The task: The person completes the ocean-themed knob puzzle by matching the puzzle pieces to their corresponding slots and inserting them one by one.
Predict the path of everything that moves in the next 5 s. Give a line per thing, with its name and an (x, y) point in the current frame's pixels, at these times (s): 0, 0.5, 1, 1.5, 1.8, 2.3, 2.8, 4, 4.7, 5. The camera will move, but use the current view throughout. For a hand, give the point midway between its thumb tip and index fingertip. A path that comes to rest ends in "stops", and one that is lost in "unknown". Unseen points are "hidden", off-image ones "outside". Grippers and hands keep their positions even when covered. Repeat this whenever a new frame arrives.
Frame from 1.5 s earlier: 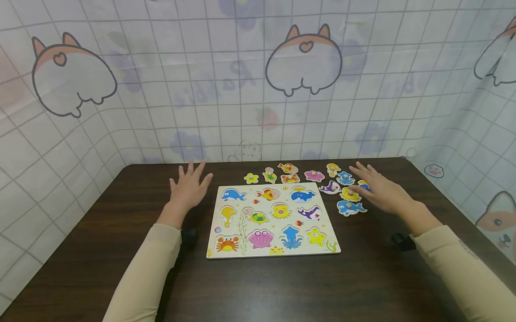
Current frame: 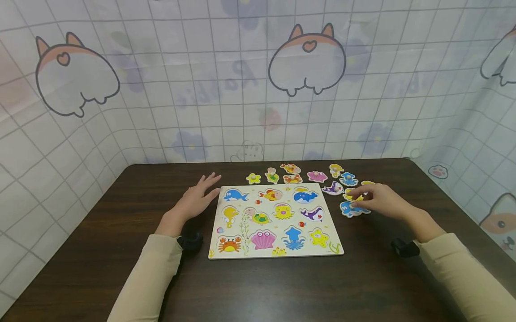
blue shark puzzle piece: (353, 209) (354, 209) (354, 209) (353, 209) (353, 209) (354, 208) (344, 200) (295, 184) (267, 186) (260, 189)
left hand: (221, 182) (222, 189) (224, 192) unknown
right hand: (345, 200) (344, 202) (344, 203) (344, 205) (345, 205) (347, 204) (337, 197) (292, 183) (265, 185) (257, 186)

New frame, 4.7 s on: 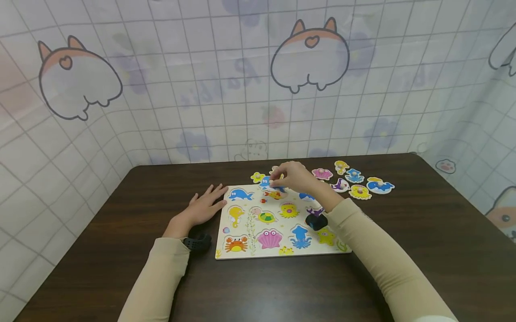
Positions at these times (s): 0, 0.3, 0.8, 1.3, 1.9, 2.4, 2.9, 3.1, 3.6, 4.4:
blue shark puzzle piece: (272, 185) (264, 188) (251, 192) (243, 193) stops
right hand: (269, 183) (262, 185) (248, 191) (242, 191) (238, 192) (238, 192) (238, 192) (240, 189) (249, 182) (269, 174)

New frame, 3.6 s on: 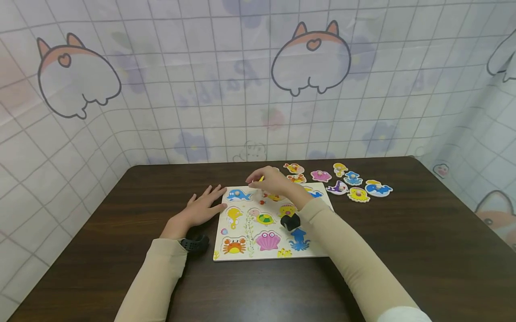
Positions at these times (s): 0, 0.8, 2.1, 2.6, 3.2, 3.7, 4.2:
right hand: (248, 183) (269, 176) (334, 176) (348, 186) (352, 193) stops

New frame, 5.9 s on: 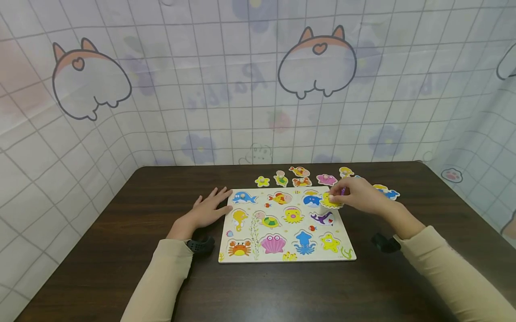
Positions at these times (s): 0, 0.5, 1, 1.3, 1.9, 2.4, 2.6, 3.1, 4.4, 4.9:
yellow pufferfish puzzle piece: (331, 200) (316, 206) (302, 209) (296, 212) stops
right hand: (327, 198) (311, 203) (299, 206) (294, 208) (290, 210) (289, 211) (290, 212) (290, 208) (353, 169) (373, 175)

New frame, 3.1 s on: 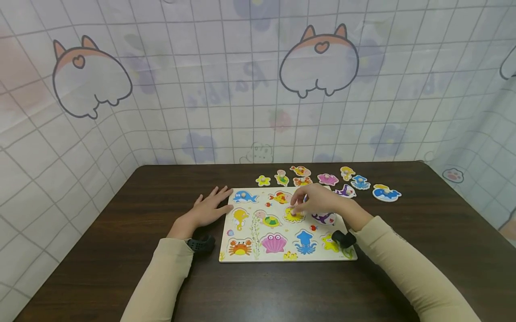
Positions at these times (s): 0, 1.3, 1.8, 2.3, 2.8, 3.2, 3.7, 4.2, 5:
blue whale puzzle piece: (386, 193) (386, 193) (386, 193) (384, 194) (385, 194) (385, 193) (379, 188) (364, 185) (342, 188)
right hand: (291, 208) (354, 169) (375, 174) (380, 186) (380, 190) (380, 190) (375, 184) (363, 182) (338, 184)

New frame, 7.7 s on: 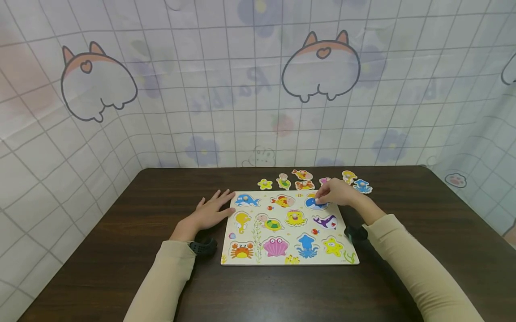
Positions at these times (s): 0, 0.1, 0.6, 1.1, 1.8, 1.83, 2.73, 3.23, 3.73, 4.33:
right hand: (313, 200) (313, 199) (317, 189) (329, 183) (343, 193) (343, 193) (344, 194) (344, 195) (344, 194) (338, 200)

